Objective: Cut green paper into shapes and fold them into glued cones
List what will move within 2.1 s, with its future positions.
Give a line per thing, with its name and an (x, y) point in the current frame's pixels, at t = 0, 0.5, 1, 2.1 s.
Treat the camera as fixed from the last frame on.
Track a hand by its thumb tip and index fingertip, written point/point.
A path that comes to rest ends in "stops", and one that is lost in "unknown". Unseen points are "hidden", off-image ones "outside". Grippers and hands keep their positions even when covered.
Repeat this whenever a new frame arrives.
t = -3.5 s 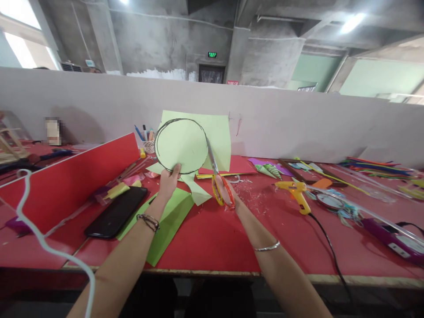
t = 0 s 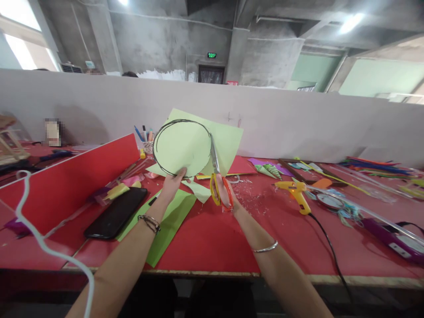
left hand: (187, 169)/(186, 167) (174, 163)/(173, 167) (173, 163)/(172, 170) (193, 176)/(195, 175)

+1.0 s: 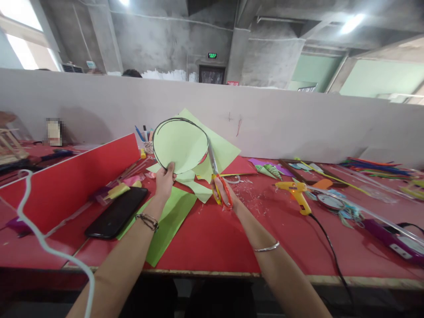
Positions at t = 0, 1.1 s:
light green paper with drawn circle: (182, 146) (185, 155)
left hand: (174, 163)/(172, 170) (194, 176)/(195, 175)

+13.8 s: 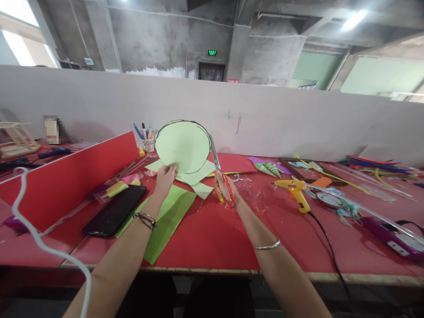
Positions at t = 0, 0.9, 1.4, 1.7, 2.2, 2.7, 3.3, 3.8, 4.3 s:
light green paper with drawn circle: (183, 147) (182, 148) (197, 167) (197, 172) (196, 166) (200, 170) (199, 162) (198, 157) (182, 148)
left hand: (177, 166)/(171, 172) (175, 165)/(170, 171) (177, 171)/(177, 173) (179, 171)/(179, 174) (178, 166)/(177, 172) (183, 167)/(182, 172) (200, 182)/(201, 190) (194, 172)/(194, 182) (184, 166)/(186, 181)

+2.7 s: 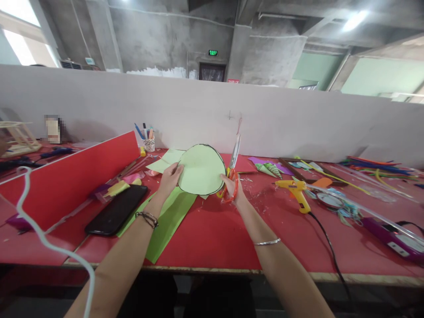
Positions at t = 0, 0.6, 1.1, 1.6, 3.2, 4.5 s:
light green paper with drawn circle: (201, 170) (200, 162) (200, 157) (183, 147) stops
scissors with orange and yellow handles: (233, 170) (232, 172) (231, 172) hidden (219, 175) (221, 175)
left hand: (184, 167)/(183, 172) (201, 182)/(202, 190) (195, 172)/(195, 182) (185, 166)/(188, 181) stops

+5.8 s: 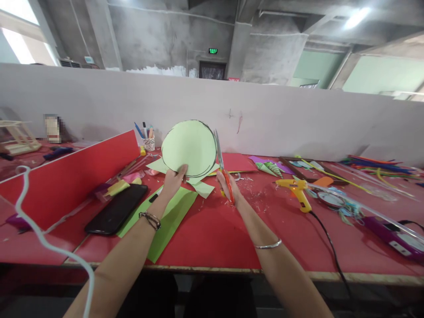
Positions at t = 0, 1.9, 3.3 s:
left hand: (189, 166)/(187, 176) (183, 164)/(178, 173) (183, 163)/(179, 172)

